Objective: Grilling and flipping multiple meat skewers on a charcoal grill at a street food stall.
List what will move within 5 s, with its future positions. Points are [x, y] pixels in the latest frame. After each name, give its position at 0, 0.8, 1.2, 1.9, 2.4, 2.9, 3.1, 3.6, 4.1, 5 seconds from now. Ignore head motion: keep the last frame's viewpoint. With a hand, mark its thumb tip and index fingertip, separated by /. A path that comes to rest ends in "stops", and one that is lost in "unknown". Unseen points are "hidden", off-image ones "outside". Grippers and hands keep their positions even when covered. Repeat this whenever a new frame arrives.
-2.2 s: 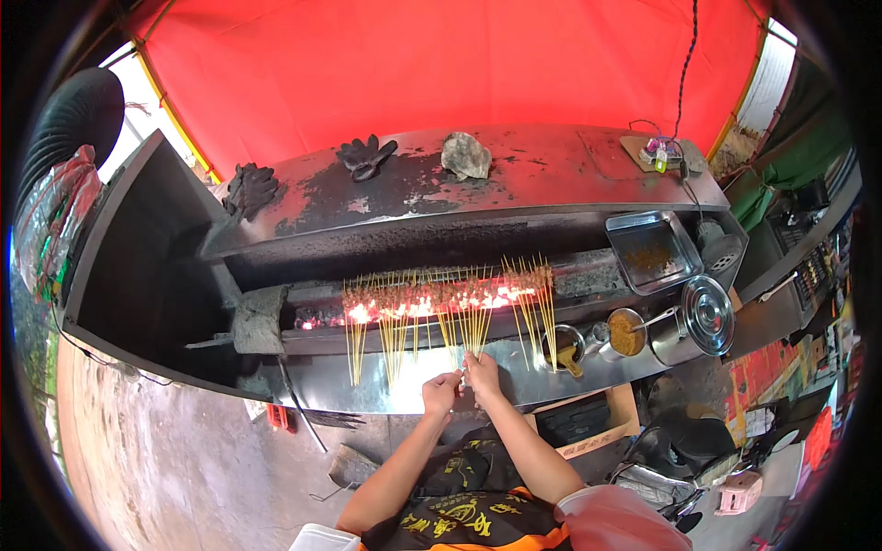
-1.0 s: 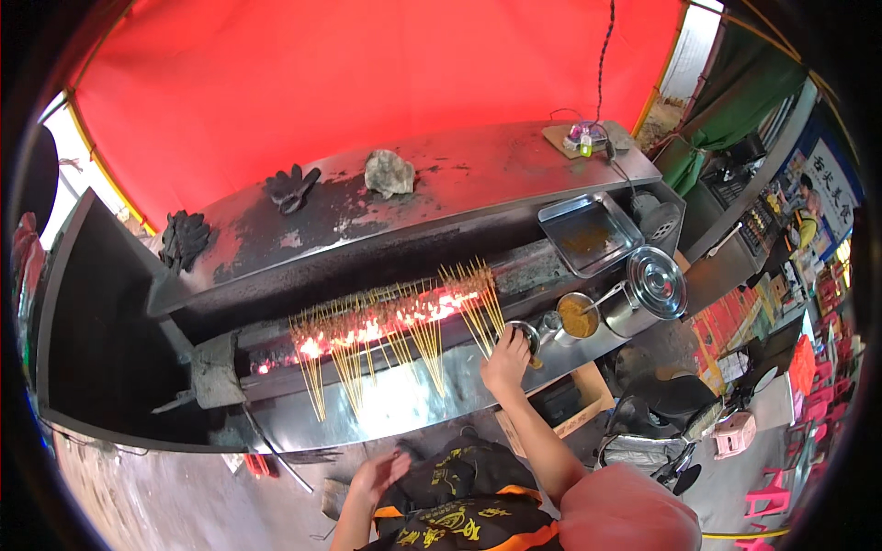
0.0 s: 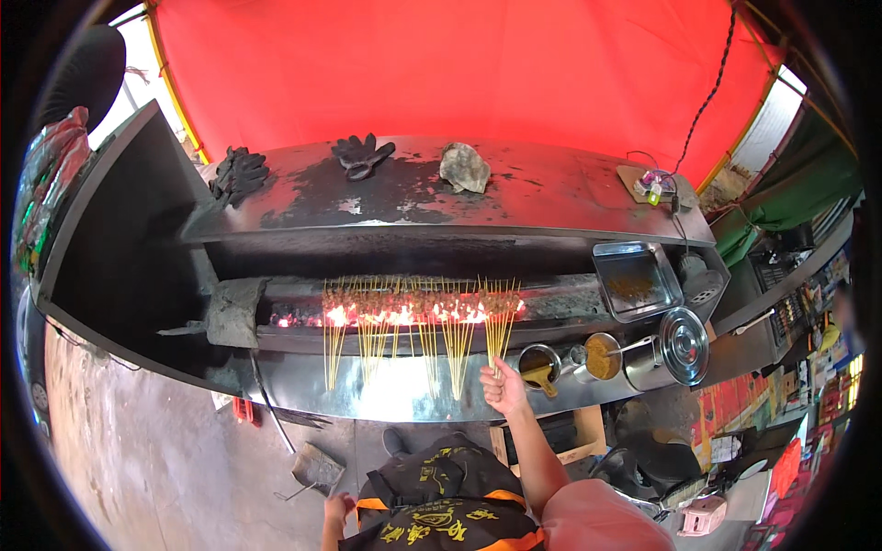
crumpled grey rag: [464, 168] [464, 168] [453, 166] [301, 286] [311, 278] [318, 284] [299, 282] [303, 317] [269, 332] [449, 170]
bunch of bamboo meat skewers: [448, 314] [417, 317] stops
left hand: [343, 494]/[349, 496] [377, 525]/[382, 523] [393, 531]/[395, 529] [342, 509]/[348, 507] [346, 530]/[351, 529] [371, 550]/[375, 549] [360, 542]/[365, 541] [358, 540]/[363, 538] [353, 534]/[358, 532] [329, 534]/[335, 532]
right hand: [498, 359]/[497, 374] [501, 234]/[508, 233] [450, 174]/[454, 150] [309, 282]/[309, 263] [321, 275]/[311, 261] [324, 282]/[313, 273] [302, 281]/[296, 271] [307, 319]/[301, 306] [275, 332]/[267, 328] [383, 212]/[398, 194]

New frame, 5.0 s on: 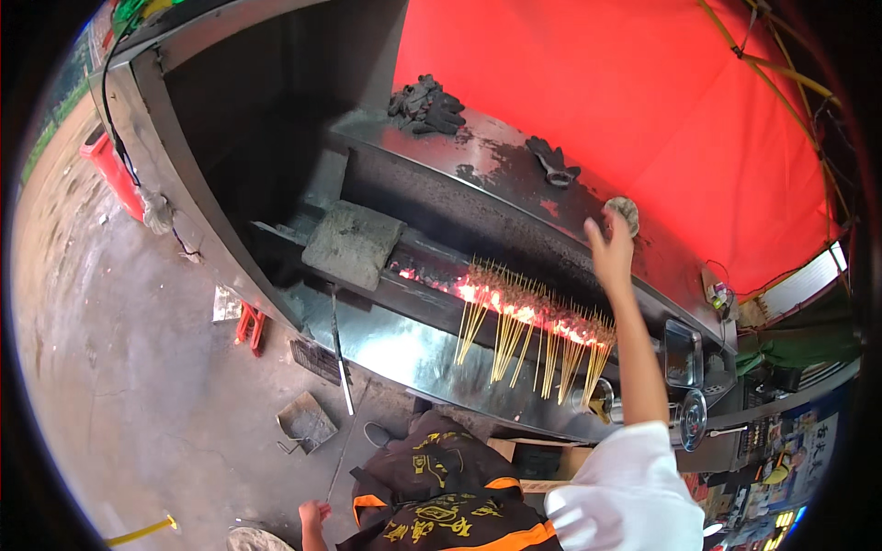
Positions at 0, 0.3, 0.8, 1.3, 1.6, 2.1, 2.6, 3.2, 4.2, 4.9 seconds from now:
left hand: [316, 500]/[320, 499] [341, 435]/[346, 433] [439, 331]/[445, 341] [469, 343]/[469, 355] [487, 348]/[484, 356] [494, 358]/[500, 367] [518, 369]/[514, 374] [528, 372]/[524, 371] [538, 372]/[533, 367] [540, 367]/[536, 365]
right hand: [589, 233]/[600, 223] [495, 425]/[498, 422] [590, 393]/[580, 398] [555, 375]/[541, 379] [518, 365]/[508, 361] [512, 359]/[502, 356] [527, 368]/[518, 369] [508, 383]/[531, 372] [551, 372]/[543, 374] [552, 369]/[547, 374]

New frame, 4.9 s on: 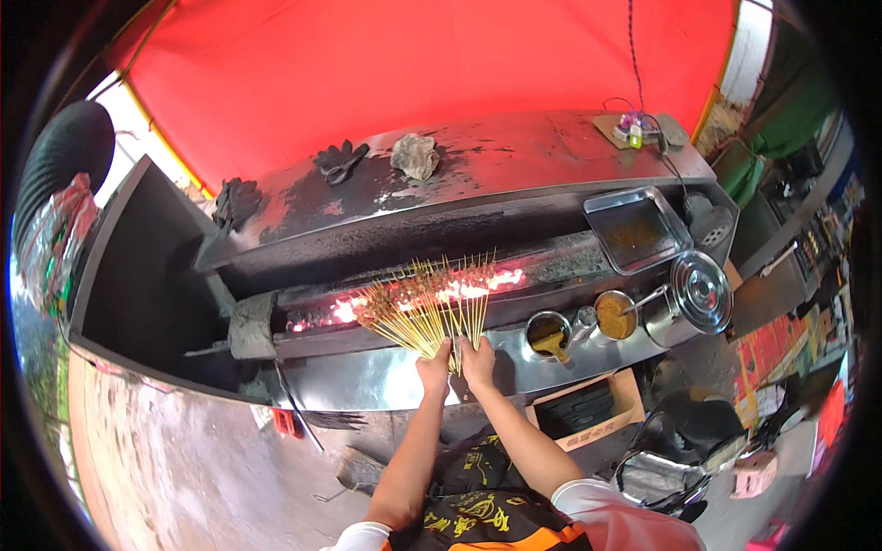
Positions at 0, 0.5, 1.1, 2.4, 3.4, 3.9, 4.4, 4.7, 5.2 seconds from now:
bunch of bamboo meat skewers: [430, 307] [426, 303] [425, 305] [419, 303] [409, 311] [393, 307] [395, 307] [393, 301] [398, 307]
left hand: [448, 341]/[447, 341] [439, 342]/[444, 343] [432, 346]/[438, 351] [394, 349]/[410, 353] [387, 352]/[394, 354] [378, 348]/[385, 352] [376, 352]/[384, 355] [380, 348]/[391, 354] [381, 343]/[391, 345]
right hand: [465, 337]/[469, 342] [470, 336]/[474, 341] [472, 342]/[474, 349] [448, 350]/[460, 340] [450, 363]/[449, 381] [531, 304]/[588, 185] [489, 315]/[521, 179] [367, 277]/[367, 141] [406, 369]/[409, 371]

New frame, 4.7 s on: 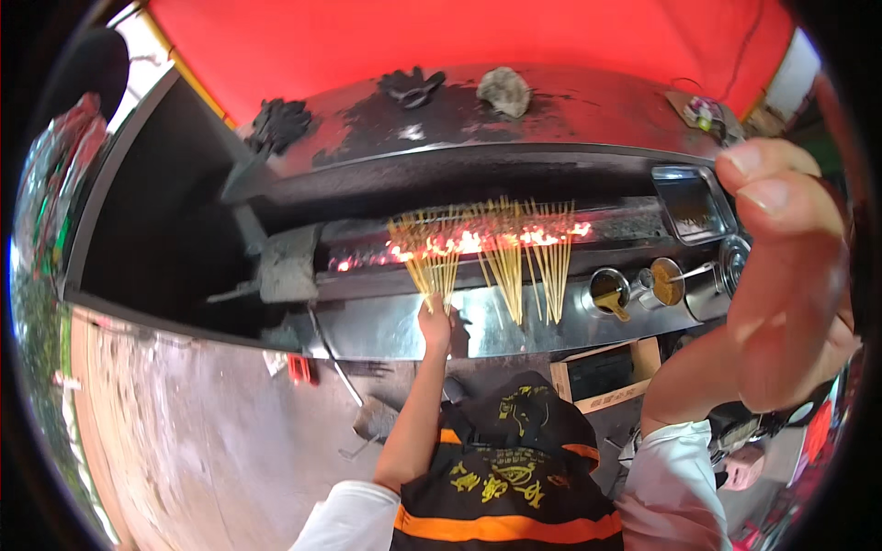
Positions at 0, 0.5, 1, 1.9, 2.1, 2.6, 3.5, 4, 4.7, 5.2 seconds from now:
left hand: [437, 295]/[448, 301] [438, 289]/[445, 292] [430, 303]/[434, 304] [437, 289]/[446, 299] [429, 294]/[437, 300] [411, 297]/[418, 301] [421, 291]/[428, 300] [420, 290]/[426, 298] [411, 291]/[422, 297] [404, 291]/[422, 295]
right hand: [788, 228]/[793, 117] [467, 319]/[468, 321] [454, 302]/[452, 304] [470, 292]/[470, 303] [464, 306]/[460, 322] [431, 301]/[431, 306] [445, 297]/[444, 302] [442, 296]/[441, 304] [445, 295]/[446, 301] [452, 293]/[446, 296]

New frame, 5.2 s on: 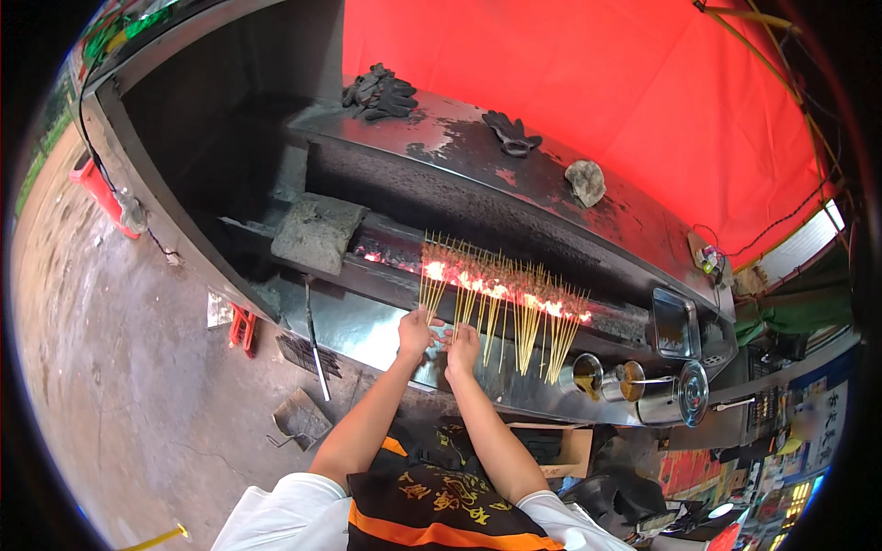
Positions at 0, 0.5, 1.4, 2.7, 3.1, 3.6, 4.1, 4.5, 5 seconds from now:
bunch of bamboo meat skewers: [489, 293] [491, 293] [495, 296] [497, 295] [502, 295] [524, 301] [516, 297] [519, 300] [504, 297]
left hand: [423, 305]/[435, 316] [423, 304]/[432, 317] [448, 337]/[447, 346] [460, 339]/[458, 348] [473, 352]/[472, 365] [487, 349]/[490, 358] [490, 342]/[496, 351] [484, 333]/[485, 342] [484, 336]/[486, 344]
right hand: [465, 325]/[457, 325] [465, 325]/[456, 324] [466, 324]/[460, 332] [473, 329]/[461, 336] [549, 371]/[541, 378] [532, 348]/[526, 352] [547, 347]/[536, 354] [551, 346]/[539, 353] [565, 356]/[565, 356]

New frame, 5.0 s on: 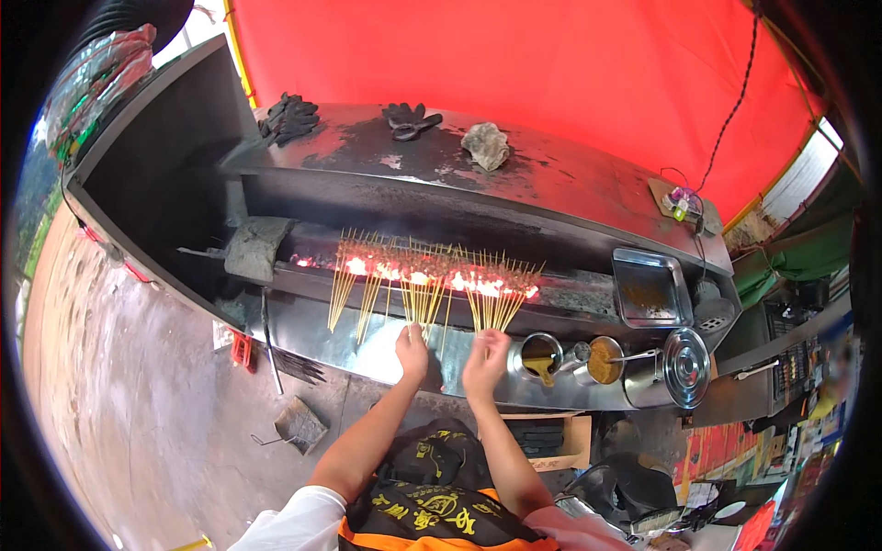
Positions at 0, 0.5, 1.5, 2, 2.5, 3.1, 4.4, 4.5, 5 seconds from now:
right hand: [489, 337]/[496, 337] [429, 330]/[426, 332] [441, 325]/[439, 331] [439, 328]/[438, 330] [442, 330]/[442, 335] [443, 328]/[438, 333] [439, 326]/[433, 330] [440, 325]/[433, 329] [451, 328]/[445, 328]

